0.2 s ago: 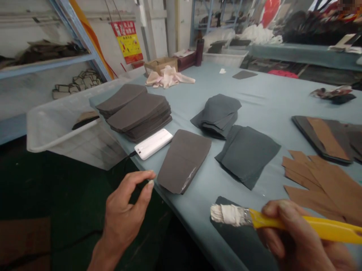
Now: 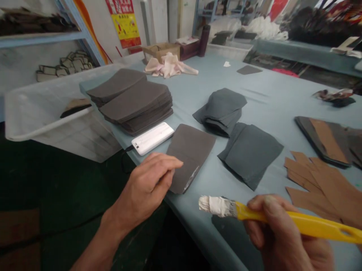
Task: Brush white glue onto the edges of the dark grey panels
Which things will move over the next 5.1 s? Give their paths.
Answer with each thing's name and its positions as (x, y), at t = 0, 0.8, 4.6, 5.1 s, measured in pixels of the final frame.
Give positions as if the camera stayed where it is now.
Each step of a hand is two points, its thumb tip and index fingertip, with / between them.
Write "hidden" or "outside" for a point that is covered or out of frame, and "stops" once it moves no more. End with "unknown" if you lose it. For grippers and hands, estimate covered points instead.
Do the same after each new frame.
yellow-handled glue brush: (280, 219) (240, 195) (195, 115) (193, 118)
left hand: (172, 170)/(183, 168) (173, 166)/(191, 168) unknown
right hand: (266, 197)/(250, 209) (221, 175)/(214, 194) (179, 109)/(186, 123) (177, 112)/(184, 127)

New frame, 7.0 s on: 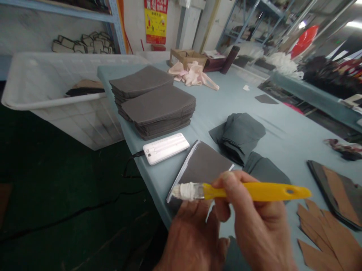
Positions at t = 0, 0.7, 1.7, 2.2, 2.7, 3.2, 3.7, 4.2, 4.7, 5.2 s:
yellow-handled glue brush: (242, 191) outside outside outside hidden hidden outside hidden hidden hidden
dark grey fabric panel: (199, 175) (199, 175) (204, 170) (207, 166) (206, 166) (206, 168) (255, 217) hidden (262, 197) (248, 209)
left hand: (229, 233)/(225, 208) (202, 222)/(204, 187) (215, 191)/(206, 180) (213, 190)/(208, 182) (203, 187)/(201, 183) (199, 190)/(201, 188) (235, 265)/outside unknown
right hand: (224, 172)/(216, 193) outside outside outside unknown

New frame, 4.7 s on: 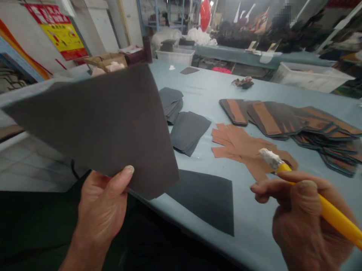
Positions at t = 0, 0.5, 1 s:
yellow-handled glue brush: (314, 199) (262, 180) (305, 181)
dark grey fabric panel: (105, 128) (144, 142) (214, 191)
left hand: (134, 162)/(121, 148) (149, 162)/(142, 152) (189, 203)/(184, 203)
right hand: (294, 174)/(278, 177) (243, 167)/(236, 176) (267, 169)/(271, 175)

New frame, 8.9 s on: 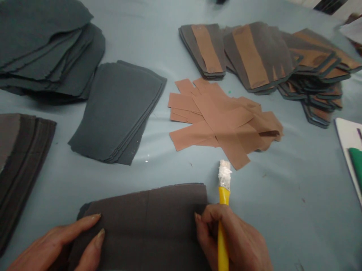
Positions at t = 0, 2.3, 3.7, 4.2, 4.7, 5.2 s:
yellow-handled glue brush: (223, 222) (220, 224) (212, 241) (241, 267) (199, 249) (198, 247)
dark grey fabric panel: (148, 230) (147, 229) (152, 222) (159, 225) (155, 224) (155, 224)
right hand: (213, 217)/(206, 230) (203, 212)/(196, 211) (199, 243)/(195, 214) (204, 259)/(204, 243) (172, 268)/(177, 236) (171, 259)/(179, 236)

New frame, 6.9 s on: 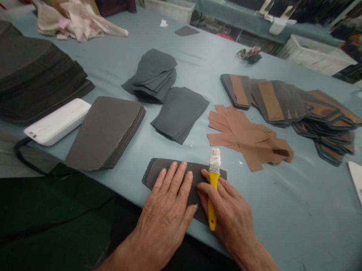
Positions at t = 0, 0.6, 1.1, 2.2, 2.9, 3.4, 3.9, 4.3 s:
yellow-handled glue brush: (213, 190) (236, 196) (198, 188) (189, 172) (182, 177) (188, 172) (189, 172) (191, 175)
left hand: (193, 201)/(193, 174) (207, 219)/(201, 183) (209, 221)/(204, 184) (207, 217)/(201, 180) (206, 213)/(211, 184) (206, 214)/(206, 182) (207, 214)/(202, 179) (207, 213)/(203, 178)
right hand: (203, 191)/(198, 188) (219, 196)/(212, 182) (183, 175)/(178, 188) (175, 159)/(175, 171) (169, 163)/(170, 181) (175, 158)/(175, 172) (179, 159)/(177, 171) (179, 162)/(176, 174)

